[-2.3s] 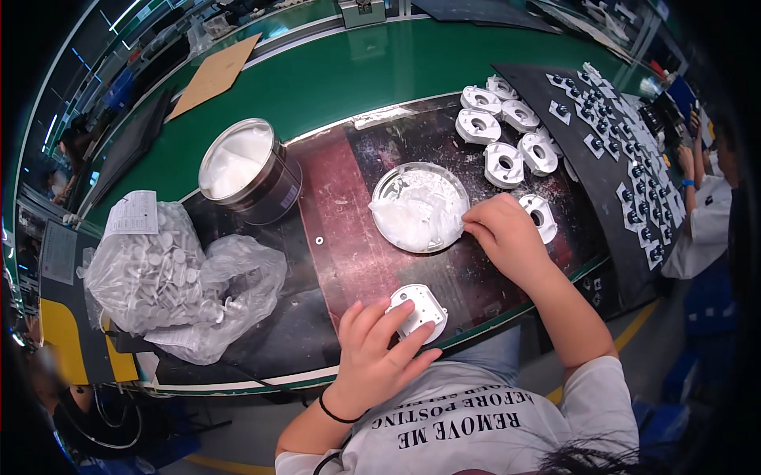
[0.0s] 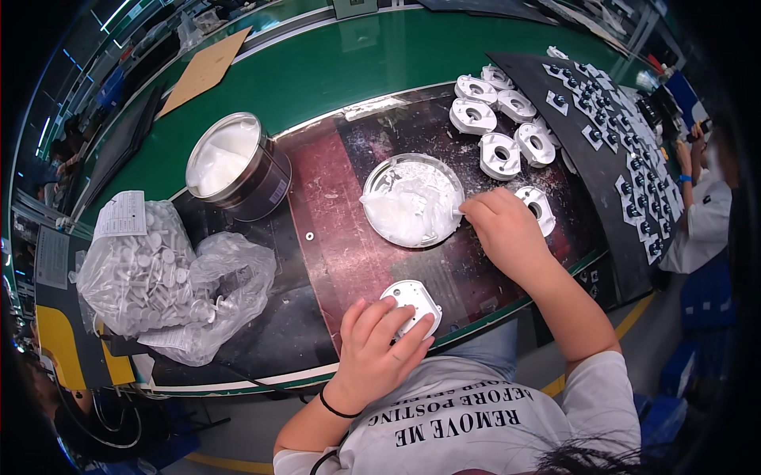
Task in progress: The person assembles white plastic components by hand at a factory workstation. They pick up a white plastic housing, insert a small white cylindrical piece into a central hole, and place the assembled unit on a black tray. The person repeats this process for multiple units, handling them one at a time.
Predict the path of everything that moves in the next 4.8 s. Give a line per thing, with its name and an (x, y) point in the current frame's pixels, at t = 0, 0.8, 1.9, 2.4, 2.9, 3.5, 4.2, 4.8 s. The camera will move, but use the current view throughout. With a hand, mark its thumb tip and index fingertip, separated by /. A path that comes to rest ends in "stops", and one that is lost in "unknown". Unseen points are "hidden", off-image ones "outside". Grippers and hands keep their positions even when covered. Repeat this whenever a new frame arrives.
white plastic housing with fitted plate: (411, 309) (411, 309) (410, 314) (408, 314) (408, 313) (401, 310) (329, 83) (309, 88)
small white round-headed peg: (457, 213) (445, 265) (398, 276) (406, 285) (404, 283) (392, 287) (310, 82) hidden
white plastic housing with central hole: (556, 53) (556, 53) (556, 53) (556, 53) (556, 53) (556, 53) (556, 53) (509, 37)
right hand: (474, 218)/(468, 209) (459, 269)/(439, 263) (400, 292)/(395, 279) (409, 295)/(400, 283) (405, 296)/(396, 283) (503, 288)/(494, 275) (505, 291)/(502, 285) (498, 292)/(497, 281)

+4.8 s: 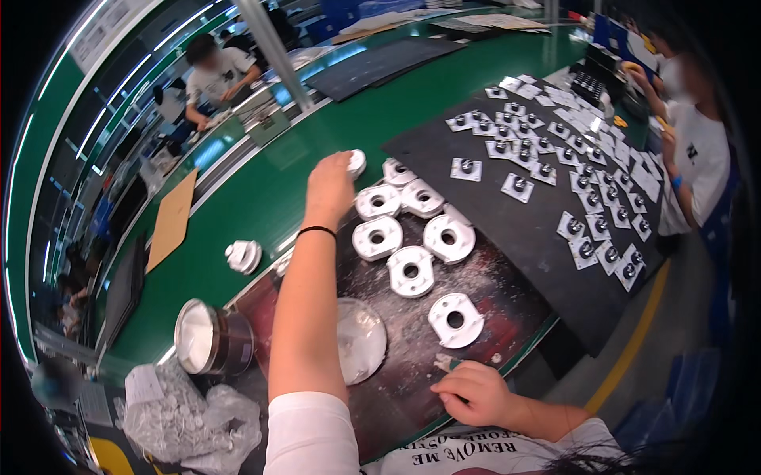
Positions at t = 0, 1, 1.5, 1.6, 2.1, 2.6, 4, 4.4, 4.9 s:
white plastic housing with central hole: (354, 163) (277, 427) (339, 447) (337, 445) (352, 442) (359, 428) stops
square metal plate with black knob: (585, 251) (585, 251) (585, 251) (585, 251) (585, 251) (582, 245) (360, 439) (367, 431) (367, 428)
left hand: (349, 181)/(349, 157) (288, 413)/(242, 339) (377, 449)/(325, 429) (376, 449)/(324, 430) (365, 450)/(329, 435) (377, 451)/(348, 437) (356, 450)/(356, 447) (380, 445)/(332, 427) (394, 441)/(342, 413)
right hand: (443, 395)/(437, 389) (449, 385)/(442, 381) (453, 385)/(448, 382) (455, 386)/(450, 383) (583, 323)/(589, 307) (573, 261)/(592, 241) (381, 446)/(347, 434) (392, 436)/(356, 419) (392, 436)/(363, 419)

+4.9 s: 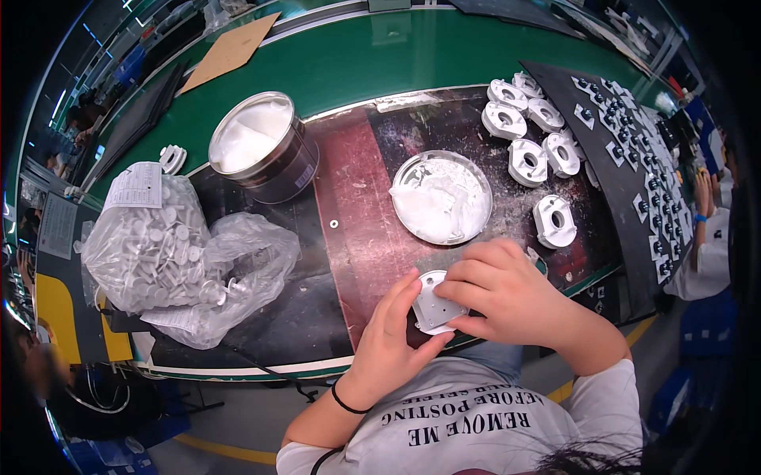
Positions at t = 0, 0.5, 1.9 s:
left hand: (448, 336)/(419, 278) (444, 338)/(414, 279) (250, 250)/(248, 242)
right hand: (460, 325)/(446, 291) (453, 327)/(446, 301) (528, 338)/(532, 312)

